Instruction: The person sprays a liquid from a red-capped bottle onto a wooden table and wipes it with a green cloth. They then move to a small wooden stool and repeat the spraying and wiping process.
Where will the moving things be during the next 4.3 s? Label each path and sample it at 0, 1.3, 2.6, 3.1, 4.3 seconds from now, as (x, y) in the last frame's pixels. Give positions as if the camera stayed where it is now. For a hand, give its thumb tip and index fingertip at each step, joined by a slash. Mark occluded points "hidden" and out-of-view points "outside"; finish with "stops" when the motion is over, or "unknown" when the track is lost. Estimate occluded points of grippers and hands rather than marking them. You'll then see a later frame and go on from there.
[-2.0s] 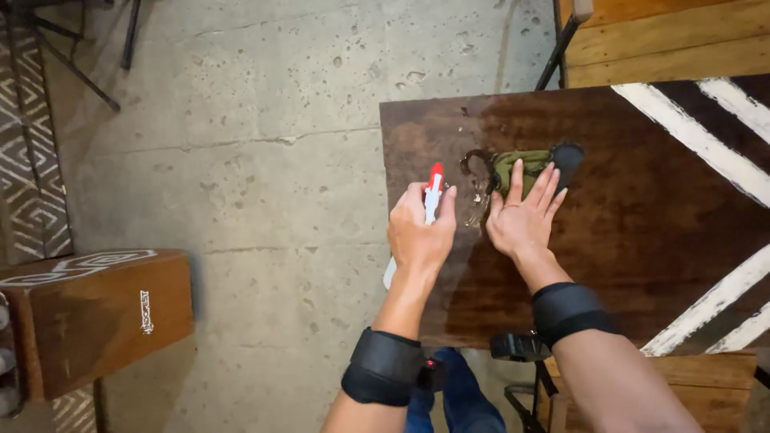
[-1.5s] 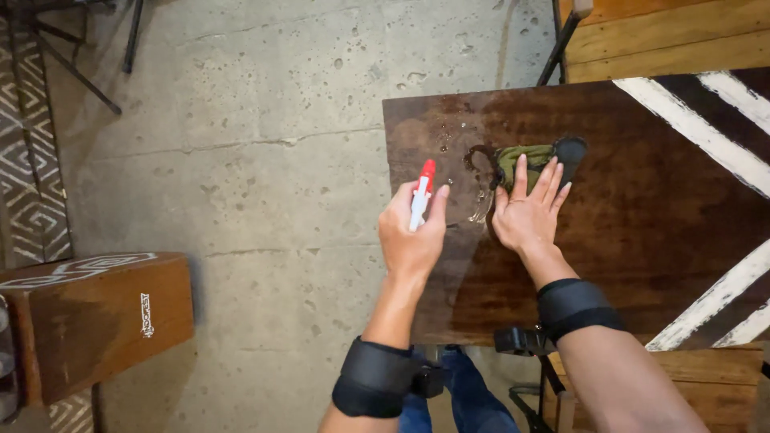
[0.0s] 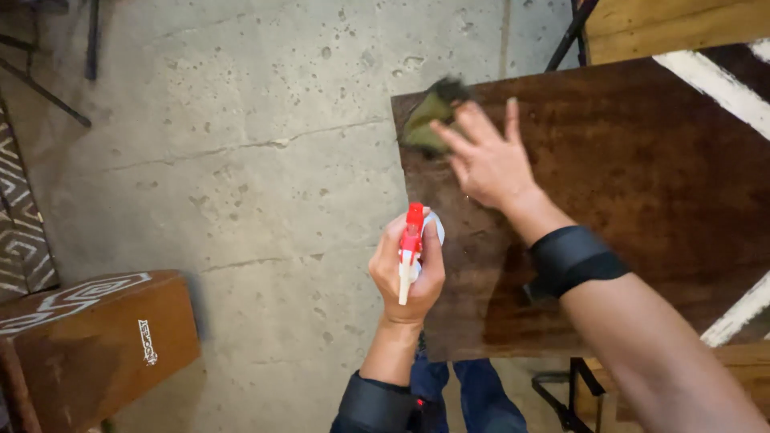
white spray bottle with red nozzle: (413, 244) (401, 254) (408, 313) (421, 314) (405, 381)
green and black cloth: (436, 118) (530, 148) (549, 190) (534, 229) (535, 235)
left hand: (430, 221)/(419, 212) (418, 232)/(406, 225) (422, 290)/(414, 286) (437, 296)/(428, 288) (432, 367)/(415, 360)
right hand: (452, 158)/(435, 121) (520, 190)/(519, 148) (533, 225)/(539, 185) (514, 264)/(518, 225) (502, 262)/(513, 224)

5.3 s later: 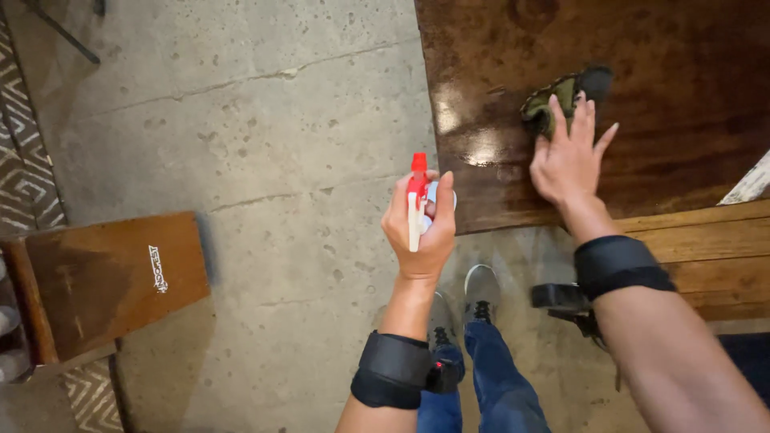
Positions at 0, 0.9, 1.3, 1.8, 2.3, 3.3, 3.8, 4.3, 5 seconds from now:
white spray bottle with red nozzle: (419, 200) (421, 237) (409, 245) (419, 264) (448, 267) outside hidden hidden hidden
green and black cloth: (565, 99) (506, 151) (548, 160) (454, 204) (572, 188) outside hidden hidden hidden
left hand: (446, 177)/(431, 178) (441, 216)/(427, 210) (427, 226)/(417, 219) (437, 242)/(427, 236) (469, 247)/(458, 242) unknown
right hand: (538, 140)/(552, 97) (504, 195)/(490, 157) (519, 197)/(529, 153) (453, 247)/(433, 219) (565, 229)/(560, 192) outside unknown

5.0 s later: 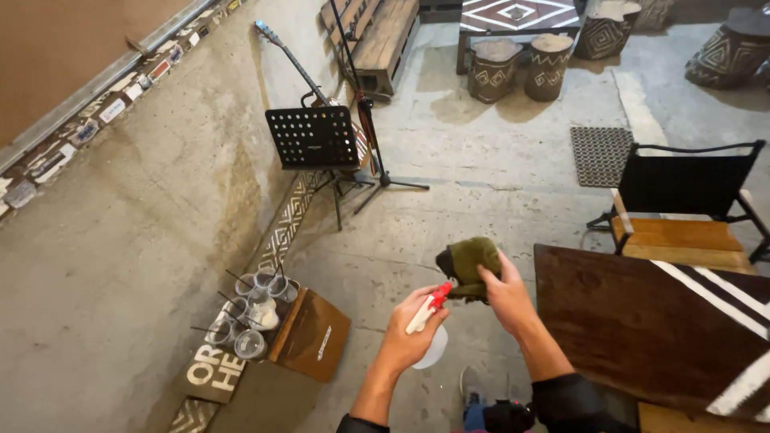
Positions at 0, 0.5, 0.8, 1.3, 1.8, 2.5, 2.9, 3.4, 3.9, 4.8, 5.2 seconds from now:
white spray bottle with red nozzle: (426, 315) (407, 218) (417, 182) (407, 122) (408, 84) (459, 18) outside outside outside outside outside
green and black cloth: (469, 266) (494, 190) (494, 161) (479, 124) (478, 89) (515, 24) outside outside outside outside outside
left hand: (446, 312)/(442, 295) (419, 209)/(415, 203) (429, 174)/(426, 173) (416, 116)/(416, 114) (417, 79)/(417, 78) (467, 14)/(466, 15) outside outside outside outside outside
right hand: (478, 266)/(476, 245) (509, 182)/(502, 172) (508, 152)/(501, 143) (490, 115)/(486, 112) (487, 81)/(486, 79) (521, 17)/(520, 17) outside outside outside outside outside

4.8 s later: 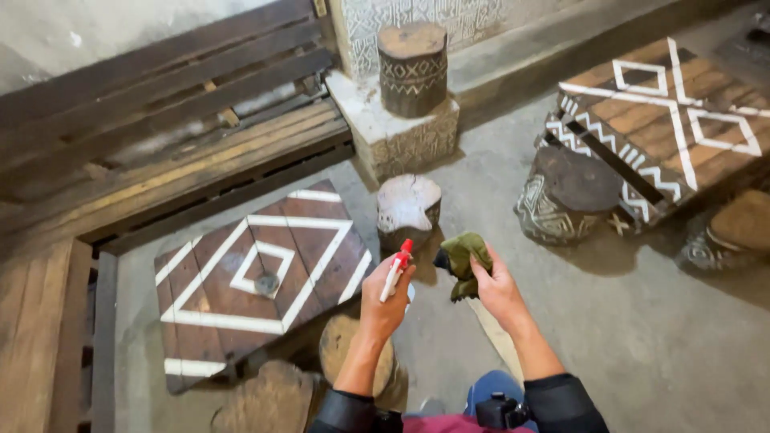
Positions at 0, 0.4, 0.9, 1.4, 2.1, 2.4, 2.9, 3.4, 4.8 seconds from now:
white spray bottle with red nozzle: (396, 274) (443, 171) (470, 99) (454, 41) (435, 5) (427, 3) (409, 4) (404, 7) (406, 19)
green and black cloth: (463, 262) (492, 170) (501, 99) (486, 39) (462, 5) (445, 10) (426, 31) (422, 25) (417, 29)
left hand: (413, 269)/(409, 258) (455, 164)/(453, 161) (480, 93)/(477, 96) (462, 37)/(459, 35) outside/(434, 0) outside outside/(407, 0) (405, 2)/(402, 4) (409, 15)/(406, 20)
right hand: (472, 257)/(467, 241) (500, 162)/(495, 149) (511, 90)/(502, 87) (494, 32)/(489, 28) (464, 6)/outside (440, 19)/(436, 6) (430, 42)/(420, 40) (426, 34)/(421, 33) (419, 39)/(409, 31)

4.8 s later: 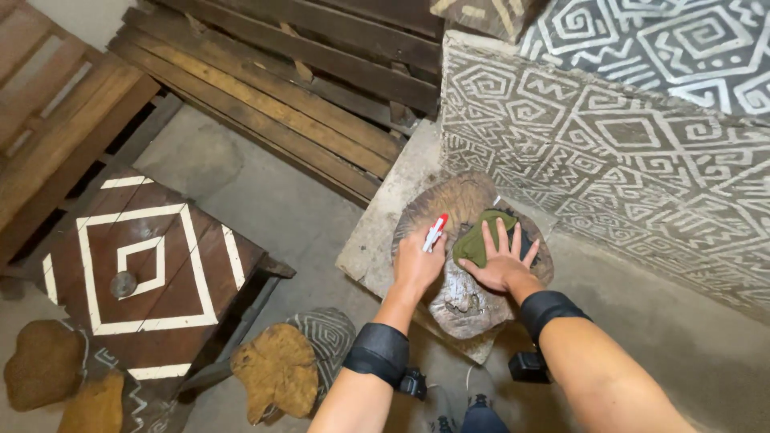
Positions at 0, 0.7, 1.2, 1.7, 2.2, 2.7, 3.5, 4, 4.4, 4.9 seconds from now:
white spray bottle with red nozzle: (433, 236) (426, 239) (415, 223) (407, 225) (410, 222) (408, 213) (401, 210) (398, 208) (387, 226) (360, 229)
green and black cloth: (491, 239) (489, 238) (490, 239) (492, 238) (478, 219) (457, 200) (466, 186) (468, 193) (438, 207) (418, 221)
left hand: (444, 236)/(437, 233) (439, 244)/(427, 235) (433, 225)/(420, 225) (426, 217)/(415, 210) (428, 216)/(418, 210) (425, 207)/(416, 198) (421, 208)/(414, 198) (414, 203)/(412, 198) (399, 220)/(400, 215) (369, 219)/(367, 215)
right hand: (459, 264)/(486, 221) (459, 261)/(486, 220) (458, 262)/(485, 221) (461, 260)/(485, 222) (459, 247)/(462, 208) (440, 229)/(433, 193) (445, 206)/(447, 174) (452, 218)/(451, 183) (431, 239)/(412, 208) (408, 254)/(392, 225)

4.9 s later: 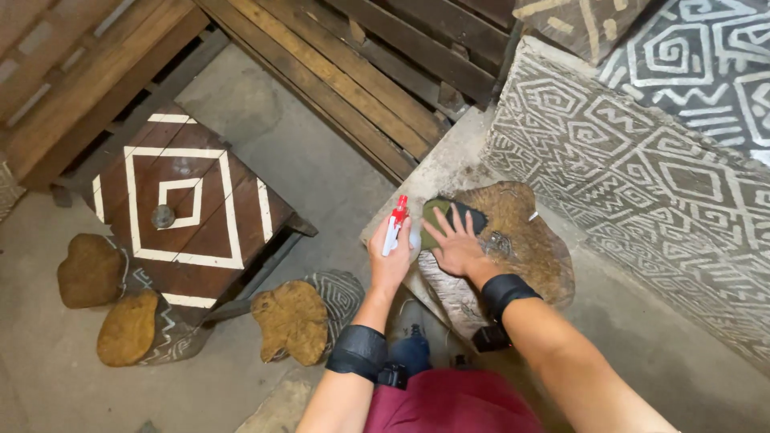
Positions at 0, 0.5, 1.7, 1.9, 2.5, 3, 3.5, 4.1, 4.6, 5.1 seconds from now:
white spray bottle with red nozzle: (397, 227) (416, 217) (438, 204) (444, 216) (457, 253) (459, 301) (440, 308) (460, 267) (465, 251) (457, 251)
green and black cloth: (450, 223) (502, 212) (517, 188) (511, 217) (543, 251) (552, 258) (542, 280) (498, 280) (541, 247) (543, 257)
left hand: (408, 221)/(406, 215) (428, 213)/(425, 208) (449, 204)/(448, 192) (456, 214)/(454, 203) (465, 256)/(466, 242) (474, 321)/(464, 302) (458, 327)/(448, 306) (480, 278)/(471, 260) (482, 252)/(478, 244) (475, 254)/(470, 247)
right hand: (434, 252)/(424, 221) (485, 233)/(486, 201) (490, 202)/(507, 174) (483, 239)/(493, 205) (532, 274)/(525, 240) (554, 272)/(555, 248) (543, 291)/(547, 267) (482, 298)/(484, 261) (522, 263)/(528, 229) (527, 281)/(531, 245)

